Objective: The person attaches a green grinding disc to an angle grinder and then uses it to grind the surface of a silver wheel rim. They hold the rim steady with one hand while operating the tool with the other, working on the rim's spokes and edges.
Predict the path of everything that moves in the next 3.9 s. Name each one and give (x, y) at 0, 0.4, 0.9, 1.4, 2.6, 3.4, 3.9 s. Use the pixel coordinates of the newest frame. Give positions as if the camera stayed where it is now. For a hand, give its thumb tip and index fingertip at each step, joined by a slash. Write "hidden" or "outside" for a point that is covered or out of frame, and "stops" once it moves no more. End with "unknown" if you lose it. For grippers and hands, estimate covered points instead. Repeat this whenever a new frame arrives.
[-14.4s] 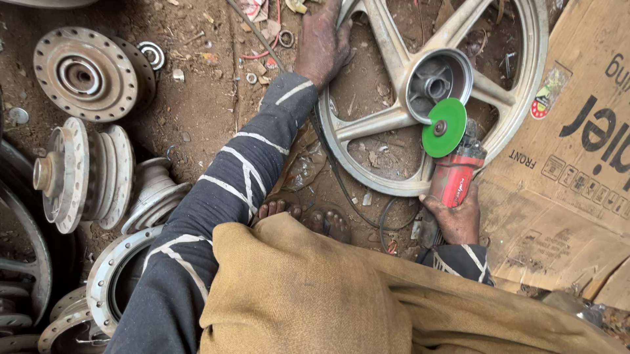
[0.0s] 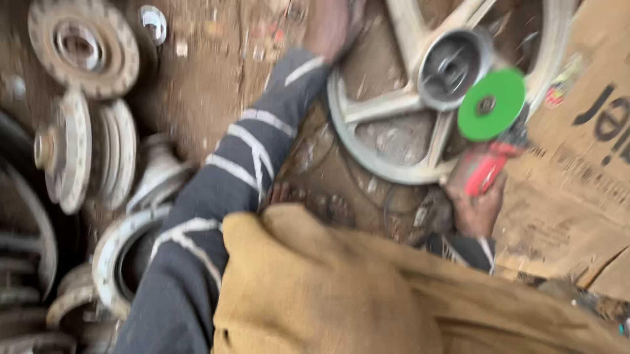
red angle grinder with green disc: (489, 141) (514, 189) (497, 248) (500, 248) (471, 214) (460, 207) (455, 207)
silver five-spoke wheel rim: (453, 65) (445, 69) (444, 69) (446, 68) (442, 62) (440, 63) (431, 65)
left hand: outside (354, 7)/outside (340, 25)/outside (342, 27)/outside (323, 96)/(305, 91) (332, 70)/(319, 15) (333, 133)/(349, 99)
right hand: (445, 182)/(483, 161) (460, 214)/(503, 200) (451, 259)/(484, 245) (446, 270)/(476, 252) (426, 238)/(453, 224) (420, 233)/(446, 219) (417, 233)/(442, 219)

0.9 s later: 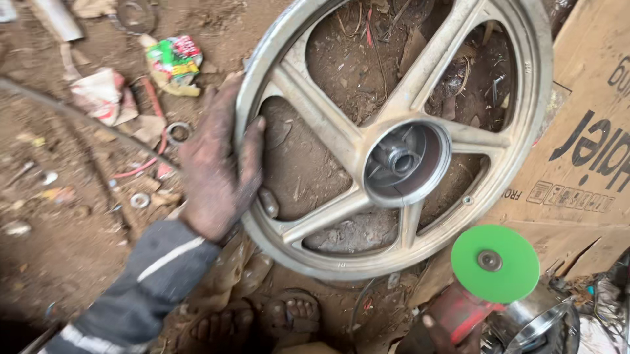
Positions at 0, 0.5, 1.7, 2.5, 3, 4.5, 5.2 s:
red angle grinder with green disc: (476, 292) (480, 289) (446, 282) (434, 278) (428, 275) (391, 221) (429, 221)
silver five-spoke wheel rim: (398, 146) (399, 148) (394, 138) (391, 139) (383, 131) (377, 113) (396, 104)
left hand: (254, 120)/(238, 79) (256, 125)/(238, 89) (253, 199)/(232, 185) (261, 156)/(220, 117) (279, 218)/(290, 179) (257, 175)/(234, 120) (250, 92)/(220, 43)
right hand: (430, 309)/(463, 286) (426, 319)/(455, 291) (401, 312)/(428, 290) (394, 313)/(420, 288) (390, 309)/(416, 285) (357, 266)/(392, 237) (387, 259)/(424, 235)

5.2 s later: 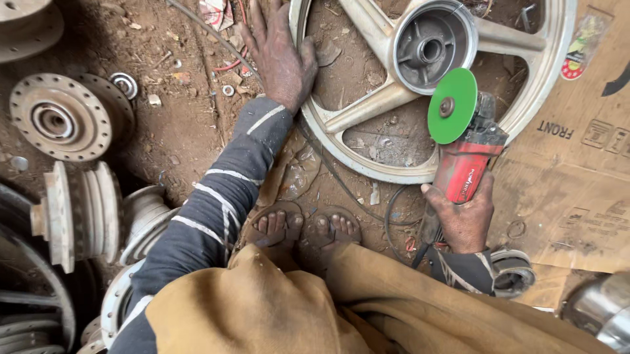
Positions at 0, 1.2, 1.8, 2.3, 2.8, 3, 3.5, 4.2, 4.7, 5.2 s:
red angle grinder with green disc: (467, 148) (474, 139) (473, 138) (479, 142) (483, 143) (476, 141) (471, 137) (470, 138) (471, 135) (473, 133)
left hand: (306, 45)/(287, 1) (315, 42)/(298, 7) (313, 40)/(297, 5) (313, 40)/(296, 2) (312, 40)/outside (312, 39)/outside (313, 39)/(295, 1) (315, 39)/(298, 6) stops
right hand: (426, 188)/(463, 165) (434, 181)/(472, 161) (433, 180)/(469, 161) (435, 184)/(473, 164) (440, 186)/(481, 164) (434, 183)/(474, 161) (431, 181)/(468, 161) (430, 180)/(466, 161) (434, 178)/(469, 159) (436, 177)/(471, 156)

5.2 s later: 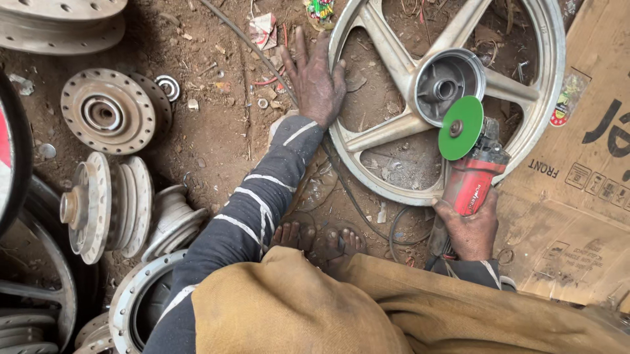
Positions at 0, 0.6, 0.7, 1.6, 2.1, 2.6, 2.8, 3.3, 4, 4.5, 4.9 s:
red angle grinder with green disc: (474, 164) (472, 165) (473, 164) (474, 165) (473, 165) (471, 165) (471, 164) (457, 162) (470, 159) stops
silver five-spoke wheel rim: (445, 88) (446, 87) (446, 86) (447, 87) (448, 87) (447, 87) (446, 86) (428, 89) (444, 86) stops

